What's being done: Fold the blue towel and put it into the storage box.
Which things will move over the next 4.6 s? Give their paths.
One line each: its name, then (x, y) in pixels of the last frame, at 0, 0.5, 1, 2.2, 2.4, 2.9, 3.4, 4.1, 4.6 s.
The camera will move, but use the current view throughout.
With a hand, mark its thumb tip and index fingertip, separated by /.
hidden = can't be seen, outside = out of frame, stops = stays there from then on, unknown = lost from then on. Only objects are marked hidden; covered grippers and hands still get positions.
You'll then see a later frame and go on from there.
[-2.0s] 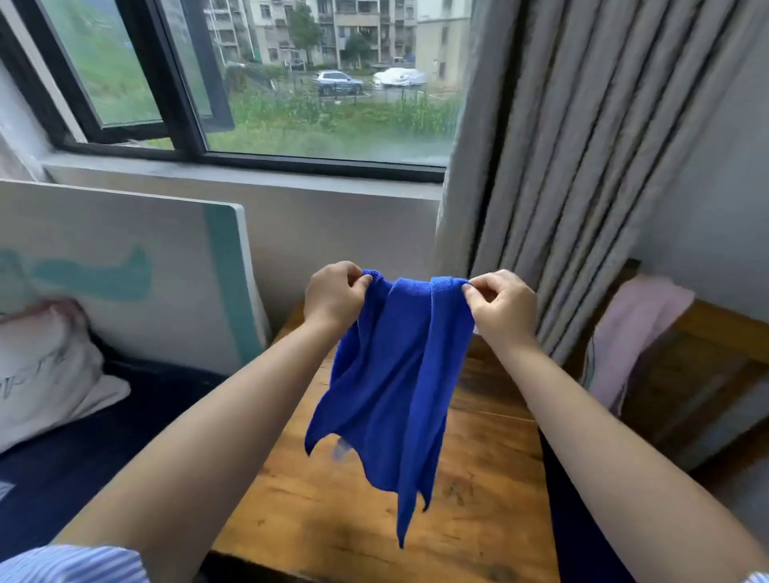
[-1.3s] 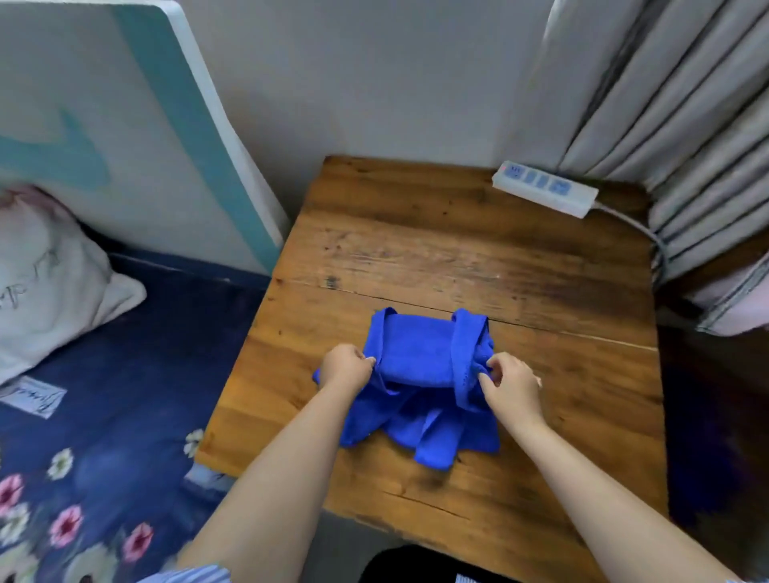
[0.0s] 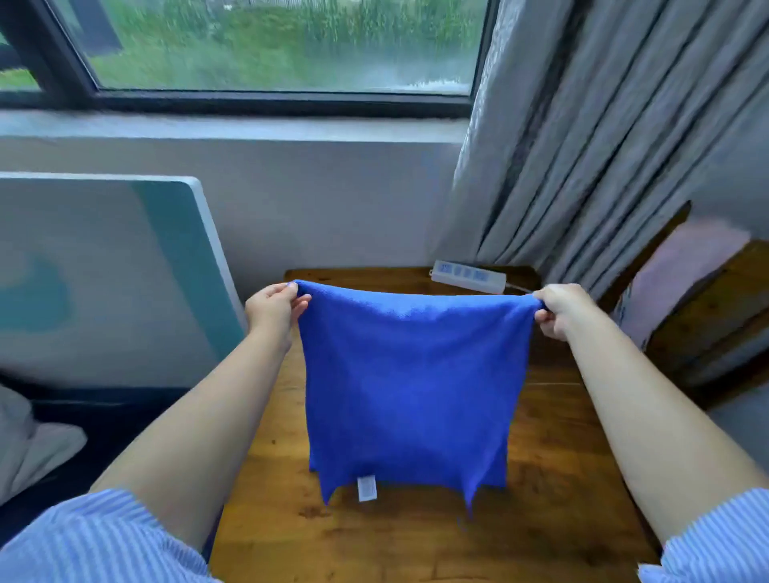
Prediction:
blue towel: (411, 387) (391, 226) (422, 401) (424, 422) (427, 417) (427, 426) (423, 424) (427, 422) (424, 303)
left hand: (292, 287)/(294, 287) (283, 222)/(282, 233) (337, 480)/(330, 483) (345, 350)/(341, 349) (345, 351)/(343, 354) (337, 353)/(341, 356) (344, 361)/(341, 364) (334, 339)/(332, 342) (286, 218)/(293, 213)
right hand: (537, 302)/(535, 297) (492, 211)/(490, 209) (526, 479)/(533, 473) (473, 340)/(466, 339) (476, 346)/(474, 343) (485, 347)/(480, 353) (477, 350)/(474, 355) (505, 329)/(500, 333) (603, 247)/(587, 223)

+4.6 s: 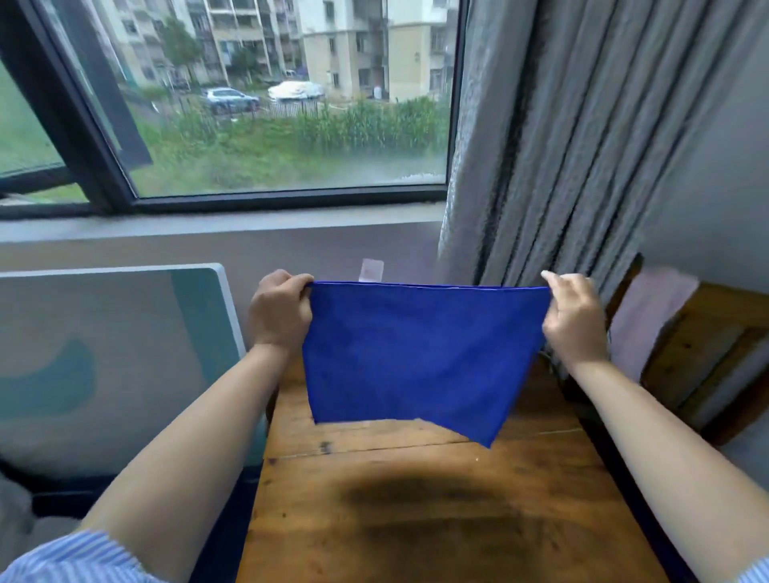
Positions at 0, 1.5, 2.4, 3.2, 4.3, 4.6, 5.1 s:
blue towel: (421, 355) (400, 393) (406, 490) (409, 466) (406, 459) (406, 466) (406, 466)
left hand: (301, 291)/(306, 287) (304, 425)/(311, 423) (305, 539)/(306, 536) (329, 425)/(331, 424) (367, 433)/(367, 431) (380, 436)/(370, 429) (372, 470)/(358, 465)
right hand: (562, 297)/(547, 279) (508, 427)/(500, 431) (506, 522)/(509, 526) (479, 417)/(482, 431) (428, 422)/(429, 412) (417, 442)/(422, 437) (430, 469)/(441, 457)

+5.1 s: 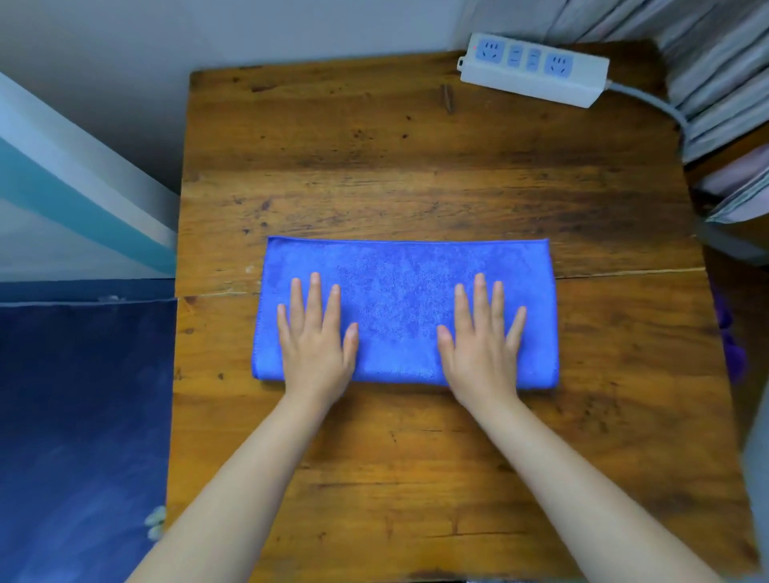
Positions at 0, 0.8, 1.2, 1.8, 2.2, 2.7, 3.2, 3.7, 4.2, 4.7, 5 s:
blue towel: (405, 313) (405, 313) (402, 315) (441, 330) (454, 336) (447, 328) (465, 307) (435, 352) (432, 351) (429, 349) (424, 357)
left hand: (349, 330)/(329, 311) (349, 362)/(320, 343) (422, 374)/(376, 307) (448, 306)/(430, 278) (507, 211)/(551, 190) (510, 211)/(515, 189) (498, 162)/(504, 154) (364, 283)/(385, 288) (310, 347)/(333, 338) (327, 351)/(339, 340) (370, 287)/(369, 289)
right hand: (442, 334)/(459, 307) (539, 369)/(570, 338) (521, 375)/(557, 348) (591, 327)/(592, 331) (596, 294)/(595, 294) (558, 297)/(583, 292) (626, 248)/(618, 233) (545, 387)/(530, 368) (476, 435)/(459, 436) (451, 459)/(433, 444) (535, 382)/(535, 347)

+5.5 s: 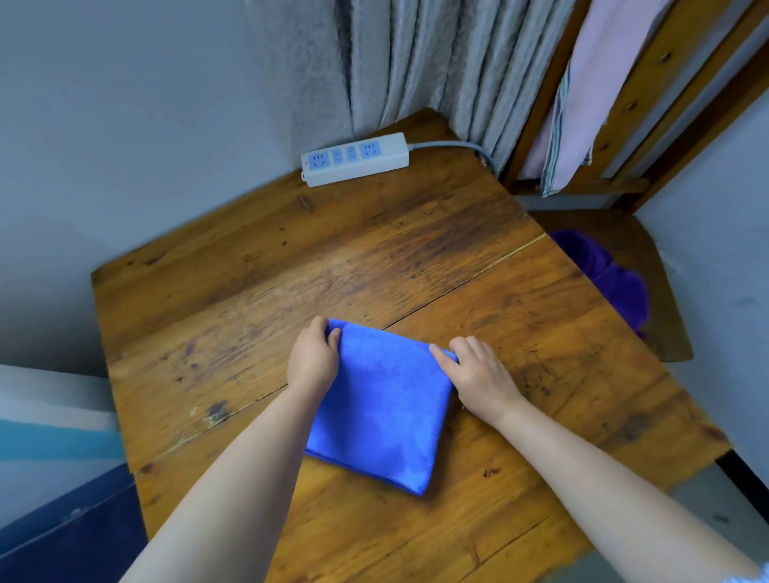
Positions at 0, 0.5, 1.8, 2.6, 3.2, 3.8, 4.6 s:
blue towel: (381, 403) (385, 402) (131, 581) hidden hidden hidden hidden
left hand: (330, 328)/(328, 339) (333, 342)/(313, 348) outside unknown
right hand: (458, 360)/(437, 343) (466, 389)/(456, 366) (229, 446)/(190, 458) unknown

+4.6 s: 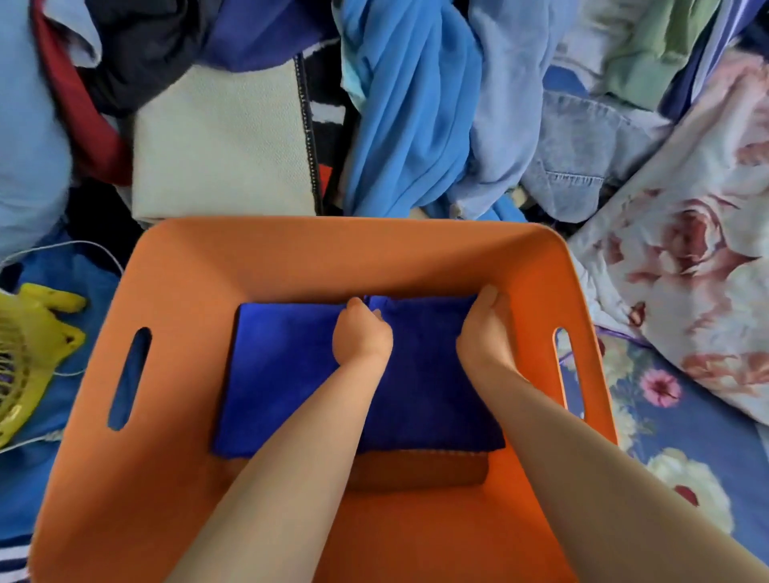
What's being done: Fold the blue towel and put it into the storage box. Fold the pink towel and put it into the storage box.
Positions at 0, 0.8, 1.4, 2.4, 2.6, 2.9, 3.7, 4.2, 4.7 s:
left hand: (368, 306)/(358, 309) (403, 346)/(390, 308) (371, 346)/(369, 315) unknown
right hand: (474, 284)/(496, 288) (435, 347)/(455, 311) (496, 359)/(488, 311) unknown

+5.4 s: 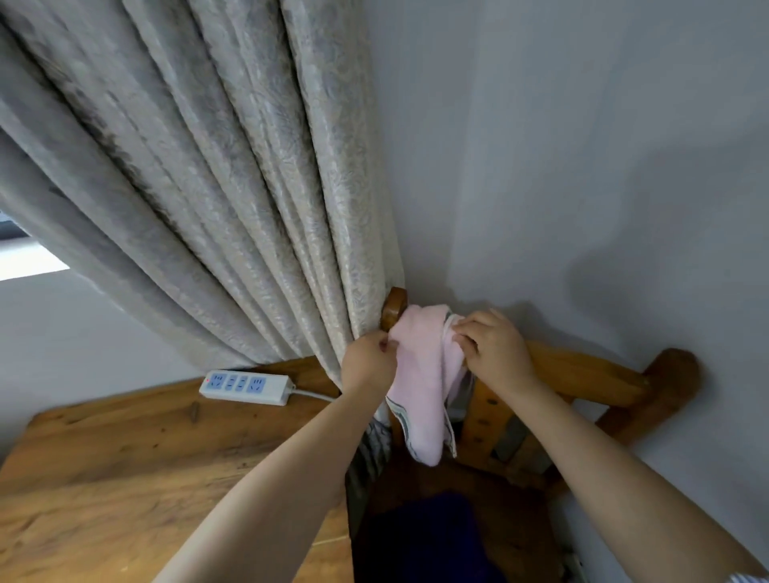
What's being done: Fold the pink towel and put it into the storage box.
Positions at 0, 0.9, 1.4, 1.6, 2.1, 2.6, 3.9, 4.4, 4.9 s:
pink towel with striped edges: (423, 375) outside outside outside outside outside outside outside outside
left hand: (388, 338)/(394, 352) outside outside outside outside outside outside outside outside
right hand: (458, 335)/(457, 340) outside outside outside outside outside (16, 506)/(45, 496) outside outside

